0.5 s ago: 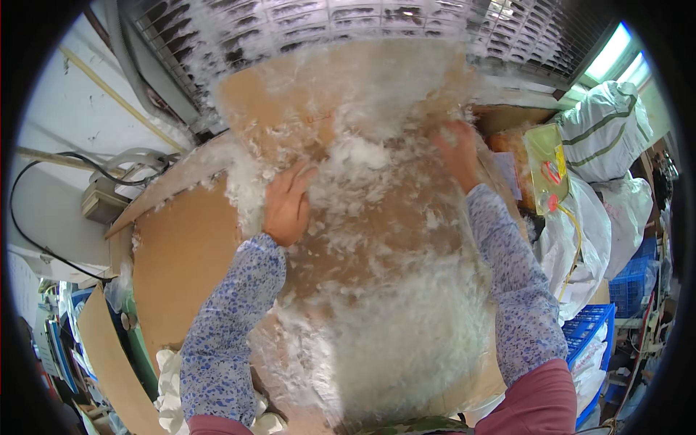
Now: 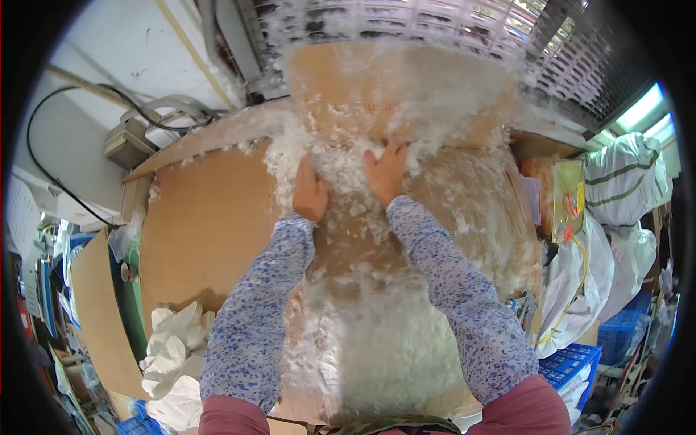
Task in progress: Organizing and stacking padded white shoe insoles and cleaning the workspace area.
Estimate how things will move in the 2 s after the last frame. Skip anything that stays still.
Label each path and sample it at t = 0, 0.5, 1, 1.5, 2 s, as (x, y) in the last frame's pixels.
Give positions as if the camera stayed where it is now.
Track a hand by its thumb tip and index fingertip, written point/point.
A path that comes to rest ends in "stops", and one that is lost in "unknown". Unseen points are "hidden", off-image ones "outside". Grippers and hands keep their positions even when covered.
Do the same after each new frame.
clump of white fiber fluff: (347, 165) (375, 158) (339, 170) (342, 180) (354, 187)
left hand: (319, 181)/(306, 154) (352, 167)/(353, 139) (299, 176)/(302, 153) (330, 167)/(329, 144) (332, 197)/(338, 180)
right hand: (368, 151)/(393, 135) (419, 127)/(442, 113) (375, 149)/(372, 134) (354, 181)/(345, 168) (387, 228)/(392, 167)

